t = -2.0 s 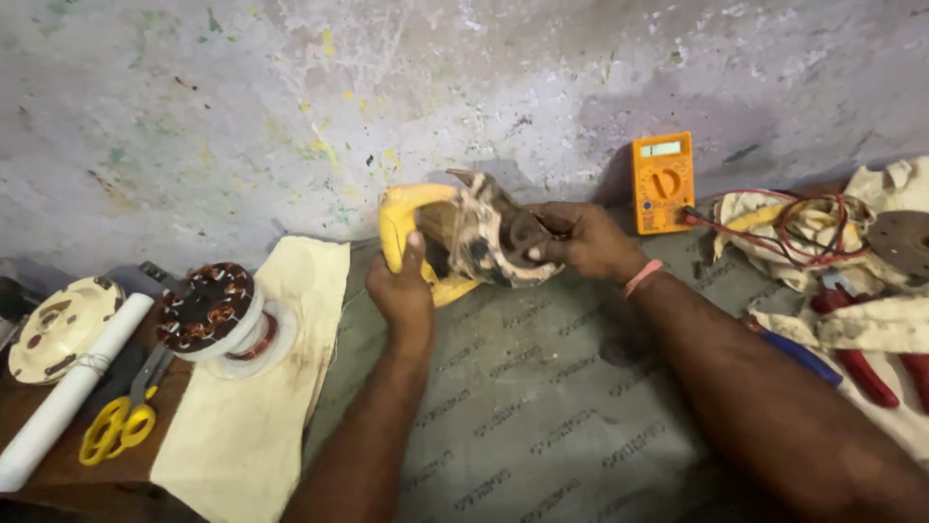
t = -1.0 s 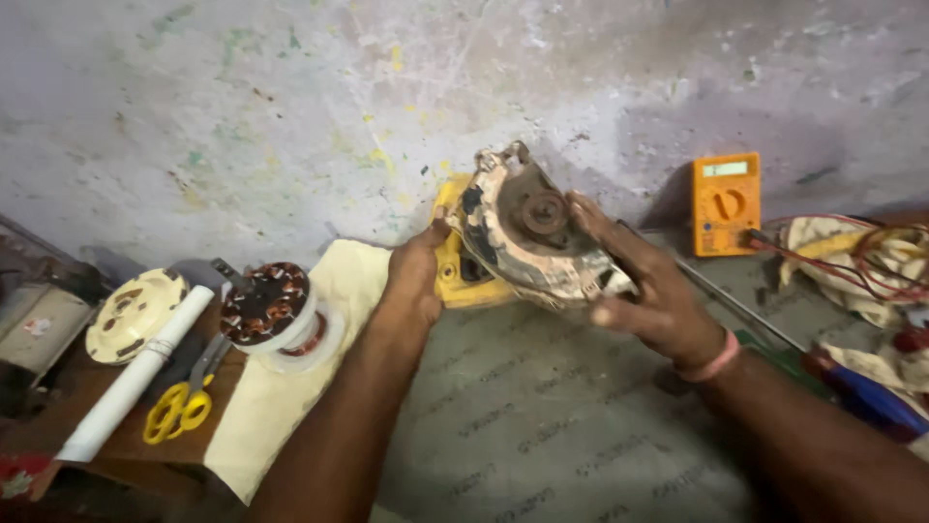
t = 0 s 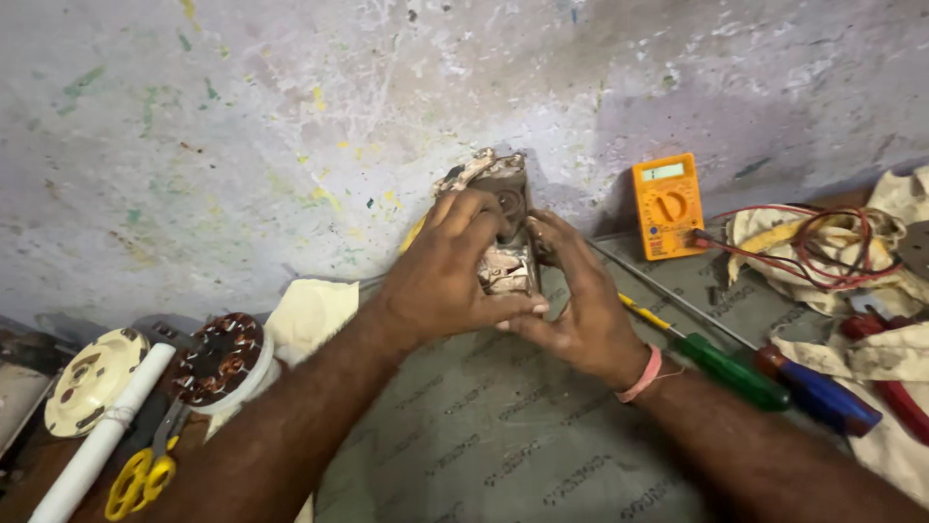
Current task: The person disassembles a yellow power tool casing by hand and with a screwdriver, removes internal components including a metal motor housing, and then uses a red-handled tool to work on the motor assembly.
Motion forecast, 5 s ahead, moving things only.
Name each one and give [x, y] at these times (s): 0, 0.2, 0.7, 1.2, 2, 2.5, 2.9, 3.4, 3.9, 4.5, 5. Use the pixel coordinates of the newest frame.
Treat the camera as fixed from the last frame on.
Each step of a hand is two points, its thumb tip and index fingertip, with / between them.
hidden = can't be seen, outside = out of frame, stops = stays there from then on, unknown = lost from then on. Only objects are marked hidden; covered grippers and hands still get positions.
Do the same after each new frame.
yellow circular saw with metal guard: [491, 230] [497, 225] [535, 248] [506, 264] [358, 385] [358, 385] [358, 385] [437, 285] [446, 272] stops
pliers with coral-red handles: hidden hidden outside outside [708, 368] [349, 190] [446, 170] [452, 142] [445, 138] [436, 141] [424, 143]
left hand: [537, 312]/[507, 231] [544, 302]/[504, 228] [555, 296]/[521, 214] [550, 301]/[509, 217] [547, 325]/[503, 180] [517, 188]/[508, 188] [483, 169]/[461, 125] [492, 203]/[475, 159] stops
right hand: [507, 321]/[529, 221] [509, 316]/[529, 219] [669, 279]/[676, 213] outside [653, 306]/[566, 249] [478, 171]/[478, 92] [498, 110]/[509, 114] [511, 161]/[513, 126] [481, 182]/[496, 121] [472, 185]/[498, 129] [469, 183]/[492, 129]

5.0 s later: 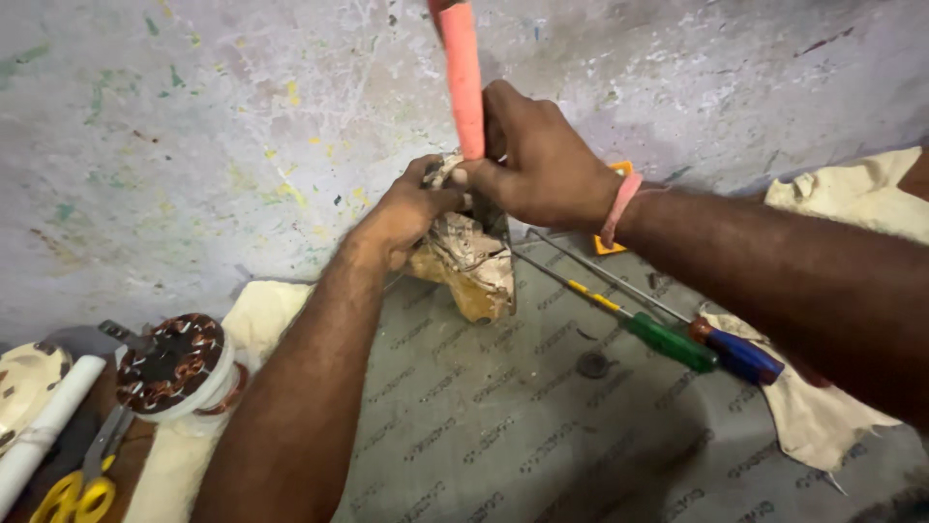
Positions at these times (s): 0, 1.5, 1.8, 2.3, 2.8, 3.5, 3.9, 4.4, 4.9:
yellow circular saw with metal guard: [464, 244] [441, 267] [436, 270] [437, 279] [446, 272] [439, 272] [437, 302] [448, 287] [444, 277]
pliers with coral-red handles: [467, 113] [475, 109] [476, 117] [489, 126] [567, 103] [831, 250] [835, 271] stops
left hand: [461, 199]/[453, 163] [466, 195]/[453, 160] [465, 194]/[452, 160] [465, 196]/[450, 160] [469, 199]/[447, 161] [462, 177]/[427, 149] [460, 189]/[483, 175] [480, 192]/[480, 182] [462, 186]/[471, 180]
right hand: [461, 171]/[481, 124] [471, 156]/[496, 119] [470, 171]/[491, 130] [482, 168]/[502, 126] [545, 137]/[573, 94] [805, 237]/[821, 222] [617, 365]/[616, 343] [612, 365]/[613, 349] [609, 362]/[611, 346]

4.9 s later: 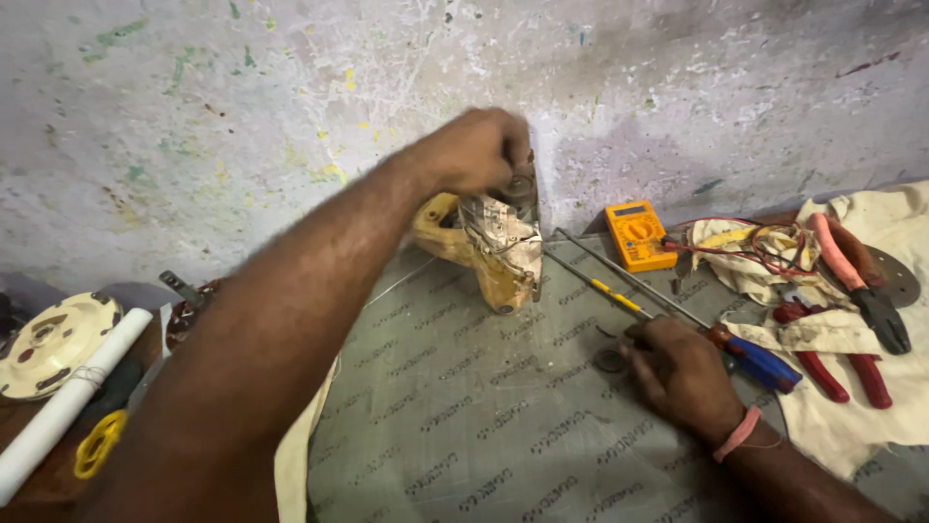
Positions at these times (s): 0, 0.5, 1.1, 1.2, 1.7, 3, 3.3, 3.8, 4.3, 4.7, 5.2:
yellow circular saw with metal guard: [496, 230] [501, 227] [500, 228] [501, 228] [500, 230] [494, 225] [492, 226] [496, 316] [482, 280] [455, 265] [433, 262]
left hand: [503, 175]/[512, 170] [478, 154]/[479, 160] [478, 152]/[479, 157] [475, 152]/[476, 157] [476, 153]/[477, 158] [439, 184]/[423, 185] [461, 209]/[457, 216] [456, 274]/[452, 263] [453, 232]/[437, 219] [430, 226]/[418, 207] [418, 208]/[397, 202]
right hand: [628, 354]/[631, 339] [514, 172]/[497, 171] [518, 179]/[509, 175] [513, 183]/[525, 175] [511, 180]/[502, 179] [596, 279]/[605, 276] [608, 276]/[622, 282] [595, 283]/[612, 290] [601, 281]/[613, 284] [608, 281]/[623, 287] [706, 331]/[733, 314]

